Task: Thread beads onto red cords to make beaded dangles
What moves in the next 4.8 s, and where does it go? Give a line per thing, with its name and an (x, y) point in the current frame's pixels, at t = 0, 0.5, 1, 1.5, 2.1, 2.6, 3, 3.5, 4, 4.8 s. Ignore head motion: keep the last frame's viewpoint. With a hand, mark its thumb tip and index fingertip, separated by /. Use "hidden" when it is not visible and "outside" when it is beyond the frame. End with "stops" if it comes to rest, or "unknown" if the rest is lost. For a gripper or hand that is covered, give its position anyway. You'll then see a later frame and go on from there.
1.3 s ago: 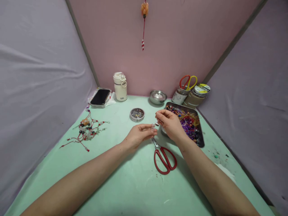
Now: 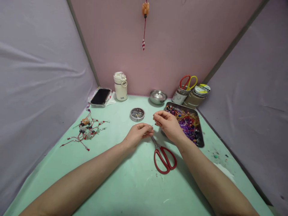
small beaded strand: (153, 127) (150, 129) (147, 130) (148, 135) (149, 142) stops
left hand: (153, 125)/(153, 128) (148, 127)/(151, 128) (147, 127)/(150, 125) (146, 136)/(150, 133) (150, 140)/(153, 139) (150, 141)/(152, 139) (151, 142)/(152, 140) (151, 142)/(153, 141) (150, 141)/(149, 140) (150, 141)/(149, 140)
right hand: (155, 115)/(155, 117) (151, 119)/(151, 121) (149, 127)/(148, 128) (152, 133)/(151, 132) (154, 140)/(153, 142) (154, 140)/(153, 142) (153, 140)/(152, 143) (152, 141)/(150, 143) (154, 140)/(153, 143) (153, 141)/(153, 144)

